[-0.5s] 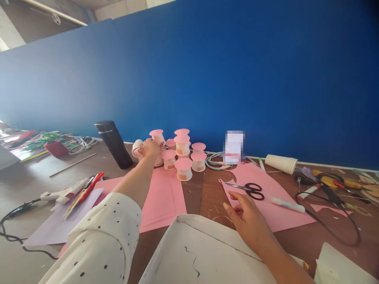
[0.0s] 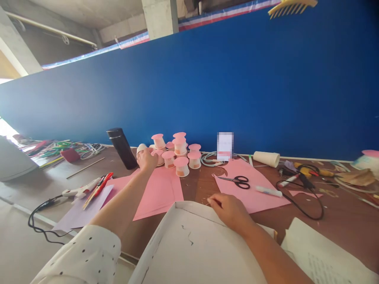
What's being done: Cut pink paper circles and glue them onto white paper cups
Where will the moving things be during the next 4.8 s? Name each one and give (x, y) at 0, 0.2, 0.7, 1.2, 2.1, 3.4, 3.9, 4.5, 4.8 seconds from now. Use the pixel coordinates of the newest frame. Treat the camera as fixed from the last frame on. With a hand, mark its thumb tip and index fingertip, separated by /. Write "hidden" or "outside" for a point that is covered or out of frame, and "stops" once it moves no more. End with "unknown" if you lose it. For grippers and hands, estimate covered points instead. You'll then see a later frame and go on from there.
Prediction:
white paper cup: (273, 159) (273, 159) (273, 159) (273, 159) (273, 159) hidden (216, 165) (210, 167) (215, 168)
left hand: (156, 153)/(153, 150) (172, 158)/(174, 156) (209, 180)/(211, 181) (211, 182)/(213, 184) (211, 179)/(213, 181) (212, 179)/(215, 181) (222, 171)/(215, 164) (216, 171)/(207, 166) (220, 172)/(211, 167)
right hand: (212, 197)/(213, 207) (206, 205)/(208, 217) (216, 194)/(213, 199) (224, 190)/(221, 193) (279, 163)/(280, 161) unknown

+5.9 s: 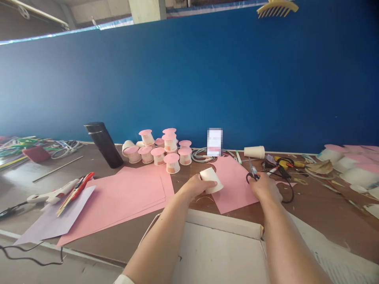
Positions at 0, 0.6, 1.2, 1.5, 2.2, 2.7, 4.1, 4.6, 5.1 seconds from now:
white paper cup: (211, 180) (206, 172) (205, 168) (199, 165) (191, 161) (191, 162) (183, 156) (194, 168) (196, 167)
black scissors: (253, 174) (250, 176) (248, 178) stops
pink paper sheet with cut edges: (235, 188) (230, 188) (223, 180) (223, 170) (219, 164) (223, 166) (222, 185) (230, 189) (231, 188)
left hand: (217, 183)/(211, 177) (213, 172)/(207, 172) (211, 168)/(209, 167) (203, 164)/(202, 163) (189, 157)/(192, 158) (190, 159)/(192, 159) (186, 154)/(183, 153) (199, 165)/(195, 165) (200, 165)/(196, 165)
right hand: (250, 175)/(255, 174) (234, 178)/(234, 171) (221, 175)/(222, 168) (209, 205)/(213, 171) (213, 187)/(216, 163) (204, 199)/(209, 166) (252, 189)/(239, 190) (288, 170)/(284, 155) (208, 186)/(211, 177)

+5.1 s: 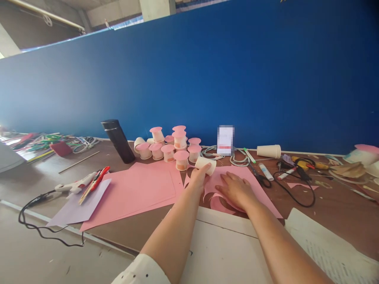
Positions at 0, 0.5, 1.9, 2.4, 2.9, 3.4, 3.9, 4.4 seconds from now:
white paper cup: (205, 165) (207, 165) (214, 173) (214, 174) (214, 176) stops
left hand: (210, 163)/(206, 162) (212, 171)/(202, 166) (203, 198)/(205, 189) (204, 200)/(206, 198) unknown
right hand: (218, 184)/(221, 175) (218, 185)/(222, 175) (217, 172)/(227, 155) (216, 176)/(214, 162) (215, 178)/(216, 162) (215, 179)/(215, 164) (216, 181)/(223, 161) (223, 195)/(219, 179)

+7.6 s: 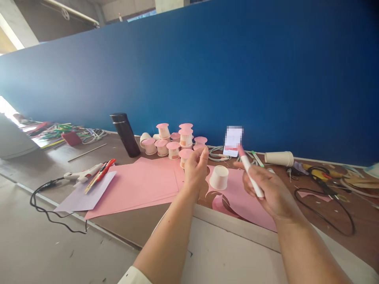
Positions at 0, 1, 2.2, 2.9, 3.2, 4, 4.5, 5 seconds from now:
white and pink marker: (250, 175) (246, 168) (264, 170) (243, 173) (231, 183) (229, 187) (230, 186) (234, 185)
left hand: (207, 147)/(209, 152) (225, 161)/(223, 169) (202, 173)/(197, 175) (224, 172)/(225, 172) (222, 172)/(225, 175) (224, 172)/(226, 172) stops
right hand: (249, 168)/(237, 167) (241, 169)/(235, 163) (253, 165)/(254, 168) (232, 175)/(232, 182) (225, 185)/(223, 191) (222, 187)/(223, 196) (225, 187)/(226, 195) (229, 187)/(229, 192)

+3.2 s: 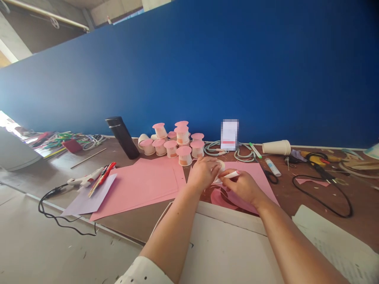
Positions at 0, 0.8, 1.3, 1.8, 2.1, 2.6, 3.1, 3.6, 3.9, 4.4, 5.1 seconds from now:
white and pink marker: (228, 176) (227, 179) (227, 179) (231, 177) (233, 175) (239, 172) (242, 170) (242, 167) (241, 167) (242, 164) (241, 162)
right hand: (222, 178)/(221, 184) (220, 180)/(221, 189) (223, 180)/(224, 188) (226, 180)/(227, 185) (228, 177)/(234, 187) (233, 175)/(235, 183) (234, 172)/(235, 179) (234, 169)/(234, 177) (233, 168)/(233, 177) (230, 167)/(232, 172) (229, 165)/(231, 165)

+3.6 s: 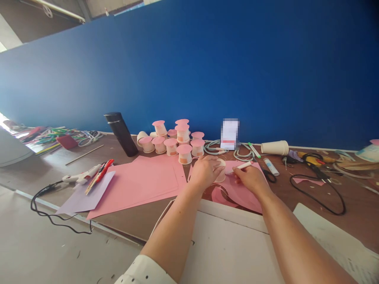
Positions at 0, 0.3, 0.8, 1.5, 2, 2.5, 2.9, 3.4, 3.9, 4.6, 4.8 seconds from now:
white and pink marker: (242, 166) (241, 166) (242, 163) (240, 161) (235, 159) (228, 155) (223, 153) (216, 153) (215, 153) (249, 170) (234, 177)
left hand: (223, 166)/(222, 166) (223, 166)/(222, 166) (219, 163)/(221, 164) stops
right hand: (234, 168)/(234, 176) (233, 167)/(233, 175) (230, 166)/(232, 171) (228, 164)/(231, 164) (224, 162)/(227, 163) (217, 161)/(225, 163) (215, 161)/(218, 159) (210, 162)/(217, 159) (209, 160)/(215, 158) (239, 166)/(235, 168) (224, 176)/(223, 177)

